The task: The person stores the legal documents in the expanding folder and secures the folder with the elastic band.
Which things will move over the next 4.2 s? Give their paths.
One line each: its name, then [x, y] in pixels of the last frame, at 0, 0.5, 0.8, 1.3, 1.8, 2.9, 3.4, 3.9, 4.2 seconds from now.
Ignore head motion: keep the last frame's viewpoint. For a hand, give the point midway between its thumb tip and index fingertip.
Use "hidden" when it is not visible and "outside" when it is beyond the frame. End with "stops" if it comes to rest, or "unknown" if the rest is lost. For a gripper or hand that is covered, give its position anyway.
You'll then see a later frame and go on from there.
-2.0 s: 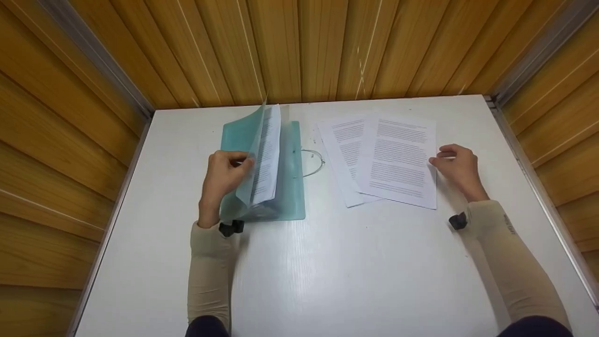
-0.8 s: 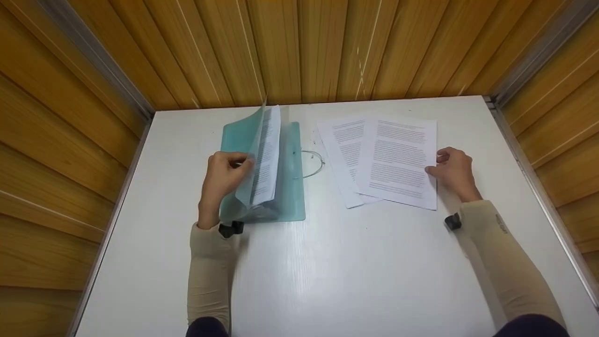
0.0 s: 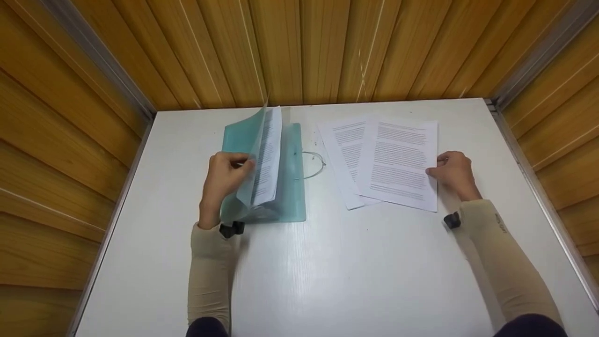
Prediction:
stack of printed white pages: [399, 164] [396, 164] [396, 163] [397, 163] [398, 161] [399, 152] [396, 149] [391, 145] [384, 145]
right hand: [438, 169] [438, 170] [437, 169] [439, 168] [440, 167] [442, 157] [440, 153] [434, 151] [427, 150]

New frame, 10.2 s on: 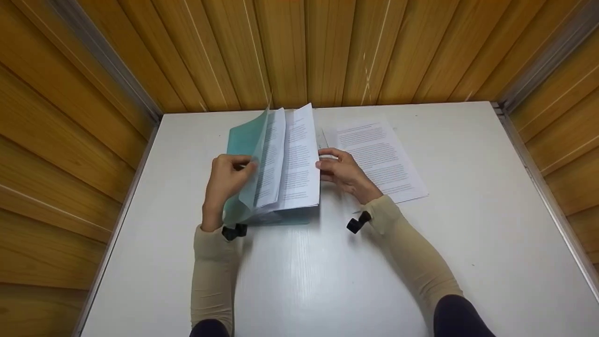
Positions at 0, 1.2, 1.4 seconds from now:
right hand: [321, 162] [309, 164] [308, 164]

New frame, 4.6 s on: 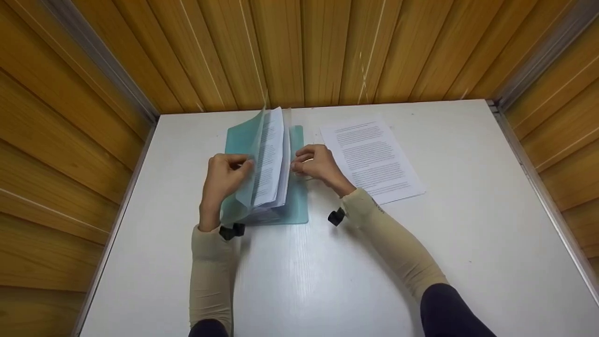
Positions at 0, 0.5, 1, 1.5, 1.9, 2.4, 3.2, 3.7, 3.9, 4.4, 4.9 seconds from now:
right hand: [299, 164] [307, 160] [321, 156] [338, 154] [353, 149] [371, 145] [393, 143] [404, 148] [406, 151] [405, 159] [405, 159]

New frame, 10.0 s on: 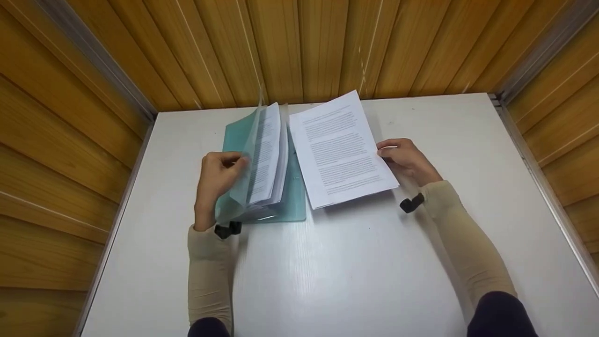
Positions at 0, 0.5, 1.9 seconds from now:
stack of printed white pages: [341, 152] [334, 152] [318, 156]
right hand: [382, 154] [375, 156] [359, 164]

